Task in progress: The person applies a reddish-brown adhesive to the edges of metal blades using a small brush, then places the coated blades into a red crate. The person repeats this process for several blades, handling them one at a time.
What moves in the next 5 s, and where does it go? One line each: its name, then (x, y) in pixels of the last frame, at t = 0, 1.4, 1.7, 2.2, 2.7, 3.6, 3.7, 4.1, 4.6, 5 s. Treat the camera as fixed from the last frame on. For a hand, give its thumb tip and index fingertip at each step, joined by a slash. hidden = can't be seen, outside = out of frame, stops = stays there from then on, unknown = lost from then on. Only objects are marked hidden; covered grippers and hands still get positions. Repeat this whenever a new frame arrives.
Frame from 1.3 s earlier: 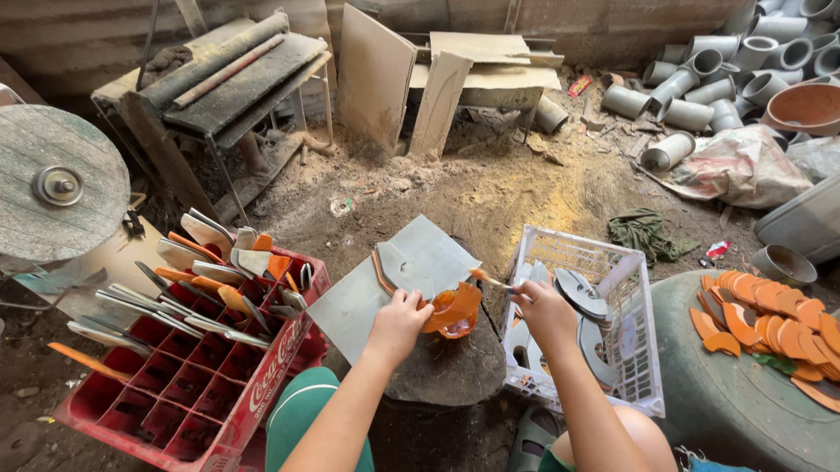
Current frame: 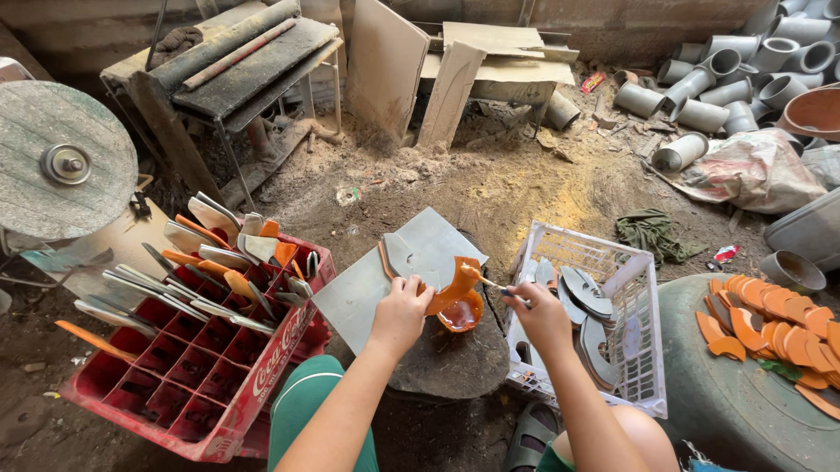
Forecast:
orange curved blade: (455, 285) (427, 277) (426, 267) (431, 268) (438, 278) (427, 271) (425, 269) (422, 267) (425, 271) (441, 280)
small adhesive brush: (495, 286) (503, 289) (506, 260) (494, 266) (468, 280) (480, 310) (489, 295) (491, 308) (507, 262) (470, 279)
left hand: (419, 312)/(432, 290) (434, 298)/(428, 283) (413, 280)/(433, 271) (416, 280)/(439, 273) (423, 286)/(445, 282) (413, 282)/(435, 276) (412, 282)/(434, 275) (409, 280)/(431, 273) (414, 282)/(435, 275) (430, 292)/(449, 287)
right hand: (508, 297)/(514, 292) (510, 300)/(515, 296) (518, 282)/(511, 285) (501, 287)/(504, 280) (479, 292)/(483, 289) (488, 318)/(494, 314) (496, 304)/(504, 303) (499, 316)/(507, 312) (516, 284)/(510, 283) (479, 294)/(483, 286)

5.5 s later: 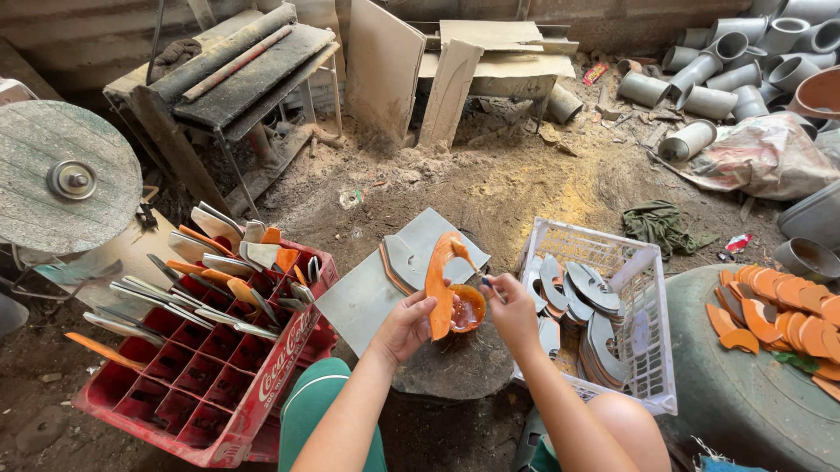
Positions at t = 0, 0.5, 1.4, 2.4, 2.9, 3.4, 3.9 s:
small adhesive brush: (479, 273) (475, 271) (506, 270) (499, 269) (499, 271) (503, 270) (474, 284)
left hand: (430, 298)/(447, 283) (442, 307)/(455, 295) (428, 298)/(447, 286) (436, 304)/(455, 297) (428, 300)/(448, 293) (430, 302)/(451, 298) (430, 301)/(451, 300)
right hand: (480, 288)/(485, 285) (476, 290)/(481, 286) (513, 286)/(518, 279) (502, 281)/(509, 278) (507, 282)/(511, 278) (506, 281)/(511, 278) (481, 293)/(489, 286)

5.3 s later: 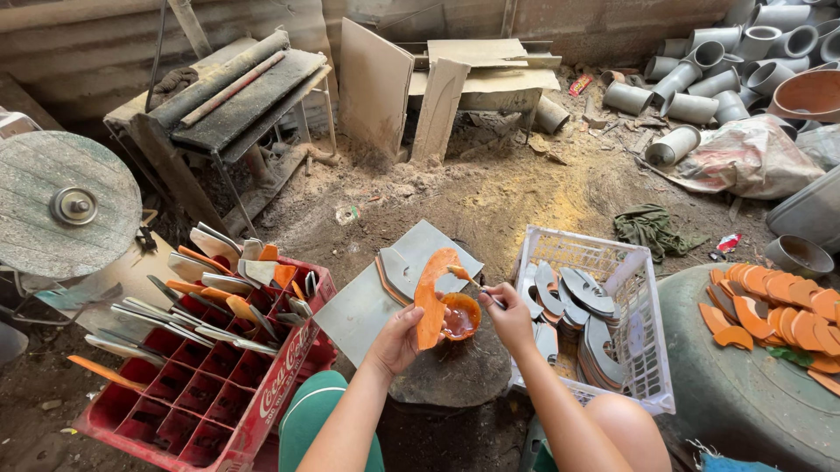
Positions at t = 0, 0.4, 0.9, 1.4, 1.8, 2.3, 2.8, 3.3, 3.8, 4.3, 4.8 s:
orange curved blade: (427, 292) (428, 295) (431, 299) (431, 299) (427, 297) (419, 289) (416, 287) (410, 291) (321, 306) (305, 305) (384, 284)
small adhesive brush: (476, 286) (489, 276) (480, 279) (487, 276) (478, 274) (475, 278) (475, 277) (477, 278) (458, 318) (463, 313) (482, 292)
left hand: (419, 307)/(438, 298) (419, 308)/(438, 299) (422, 315)/(441, 307) (422, 313)/(440, 308) (418, 311)/(437, 304) (412, 306)/(432, 292) (408, 304)/(429, 289) (399, 307)/(422, 293) (285, 334)/(336, 313) (271, 334)/(323, 307) (369, 297)/(396, 283)
right hand: (480, 295)/(484, 294) (491, 287)/(495, 287) (484, 291)/(488, 291) (490, 285)/(498, 284) (480, 289)/(491, 287) (478, 291)/(491, 287) (478, 291)/(487, 288) (478, 290)/(486, 287) (471, 326)/(477, 310) (476, 325)/(485, 316) (494, 305)/(501, 302)

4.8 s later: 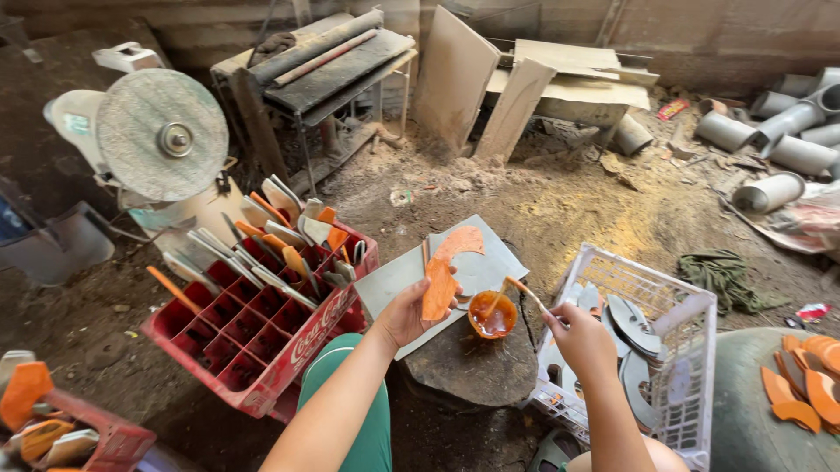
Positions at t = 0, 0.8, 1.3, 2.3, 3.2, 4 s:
orange curved blade: (441, 269) (461, 270) (473, 286) (477, 286) (465, 280) (457, 276)
small adhesive brush: (535, 300) (553, 280) (531, 288) (512, 299) (556, 283) (524, 335)
left hand: (425, 278)/(452, 271) (449, 282)/(470, 276) (461, 292)/(479, 297) (467, 296)/(482, 294) (462, 291)/(473, 289) (455, 287)/(466, 285)
right hand: (545, 316)/(553, 315) (557, 300)/(568, 292) (539, 304)/(544, 294) (521, 312)/(528, 308) (559, 308)/(562, 297) (542, 351)/(541, 343)

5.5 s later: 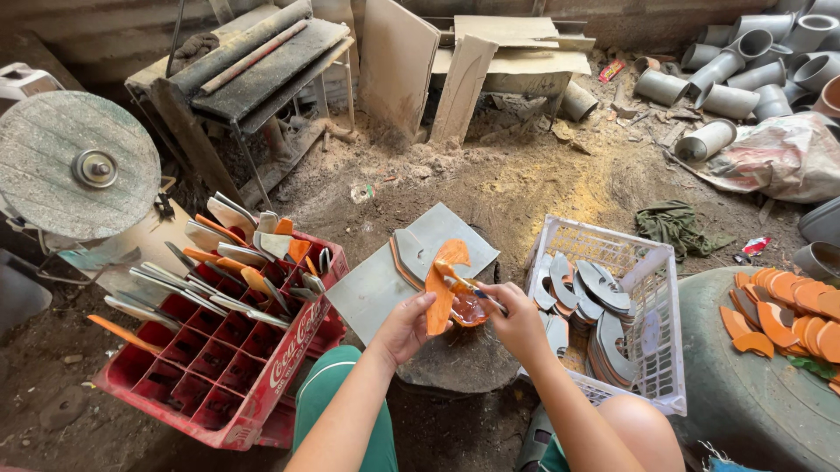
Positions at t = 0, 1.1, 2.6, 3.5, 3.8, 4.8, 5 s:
orange curved blade: (440, 282) (415, 277) (87, 343) (125, 346) (140, 337) (169, 323) (171, 320)
small adhesive brush: (470, 287) (477, 298) (485, 299) (462, 295) stops
left hand: (429, 294)/(446, 292) (399, 298)/(422, 285) (46, 393)/(32, 339) (88, 384)/(89, 294) (111, 367)/(116, 287) (145, 335)/(158, 273) (156, 333)/(157, 262)
right hand: (483, 303)/(482, 289) (488, 311)/(497, 290) (480, 300)/(501, 275) (473, 257)/(484, 245) (399, 286)/(393, 273) (145, 279)/(142, 274) (176, 245)/(175, 239)

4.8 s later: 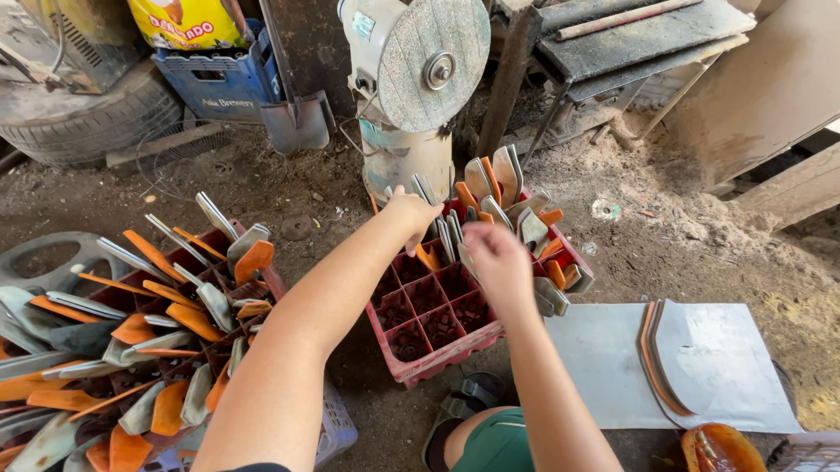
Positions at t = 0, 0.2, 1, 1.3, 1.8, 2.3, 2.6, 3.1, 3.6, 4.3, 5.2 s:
left hand: (405, 254)/(441, 205) (412, 257)/(447, 196) (406, 256)/(445, 183) (410, 247)/(445, 187) (427, 238)/(417, 221) (430, 265)/(431, 244) (437, 258)/(434, 247) (433, 239)/(426, 218) (433, 223)/(430, 211) (421, 221)/(417, 214) (428, 228)/(420, 231)
right hand: (468, 237)/(466, 228) (509, 221)/(508, 212) (440, 231)/(446, 216) (441, 229)/(447, 215) (449, 230)/(455, 217) (454, 228)/(459, 215) (448, 234)/(453, 225) stops

